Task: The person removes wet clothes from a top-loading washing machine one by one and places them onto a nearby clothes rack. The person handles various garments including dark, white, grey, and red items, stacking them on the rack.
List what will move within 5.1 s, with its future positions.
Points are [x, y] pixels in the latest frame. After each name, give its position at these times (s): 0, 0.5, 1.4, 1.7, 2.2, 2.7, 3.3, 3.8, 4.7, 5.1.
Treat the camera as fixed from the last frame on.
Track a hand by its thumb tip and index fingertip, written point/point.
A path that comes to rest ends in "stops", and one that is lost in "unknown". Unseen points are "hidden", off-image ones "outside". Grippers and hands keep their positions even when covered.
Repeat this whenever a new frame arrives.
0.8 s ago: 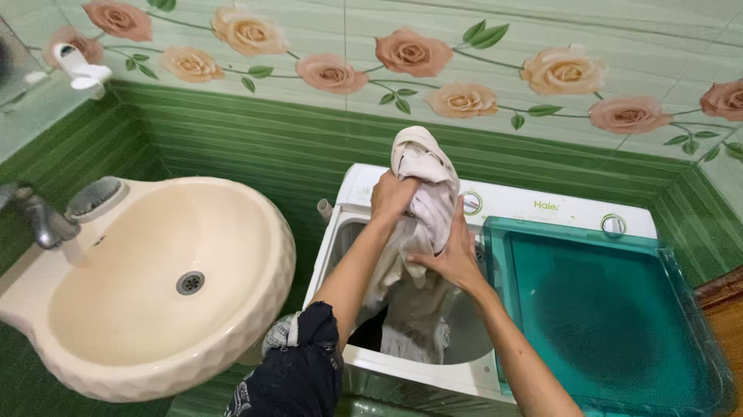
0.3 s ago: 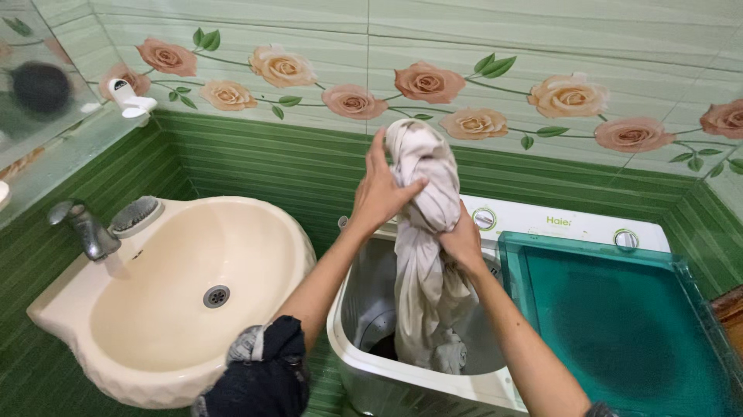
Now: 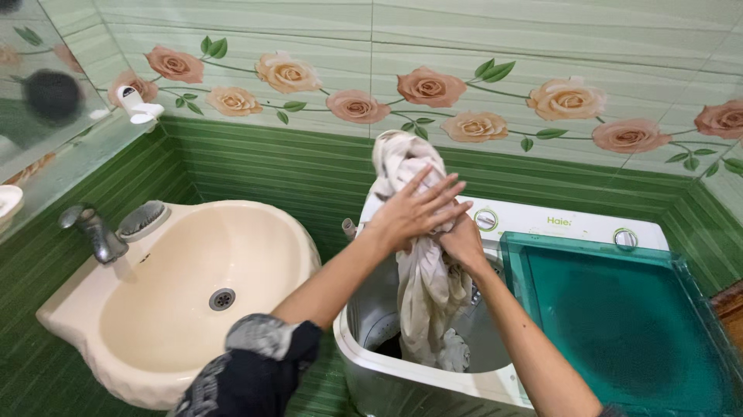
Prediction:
off-white garment: [420, 232] [424, 245] [427, 314] [416, 395] outside hidden hidden hidden hidden hidden
left hand: [401, 246]/[464, 205] [428, 208]/[432, 195] [341, 311]/[377, 262] [316, 395]/[367, 347] outside unknown
right hand: [427, 233]/[440, 207] [424, 245]/[474, 188] [485, 301]/[471, 248] [479, 341]/[463, 293] outside unknown

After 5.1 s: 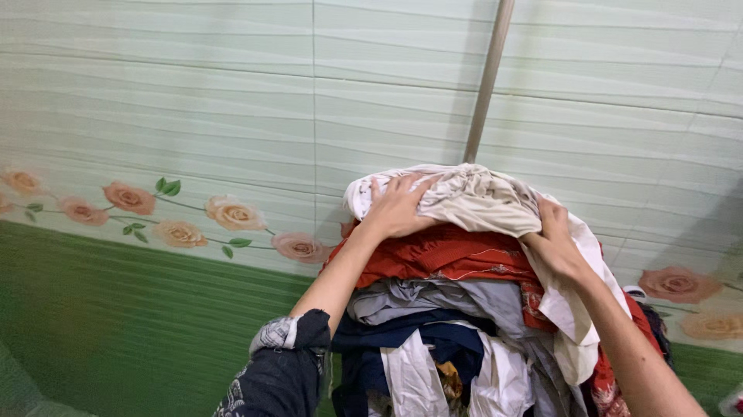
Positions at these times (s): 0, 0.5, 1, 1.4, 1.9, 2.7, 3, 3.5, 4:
off-white garment: [478, 206] [480, 211] [498, 206] [480, 217] [479, 215] [463, 224] [431, 237] stops
left hand: [438, 224]/[438, 176] [436, 222]/[421, 191] [467, 222]/[451, 166] [479, 203]/[475, 189] [476, 218]/[462, 183] [444, 227]/[421, 193] [446, 238]/[426, 188] [467, 326]/[474, 267] outside/[573, 370]
right hand: [522, 233]/[536, 197] [518, 232]/[532, 205] [539, 231]/[557, 181] [486, 205]/[502, 188] [488, 215]/[520, 188] [497, 226]/[528, 200] [497, 239]/[533, 206] [498, 312]/[549, 275] outside

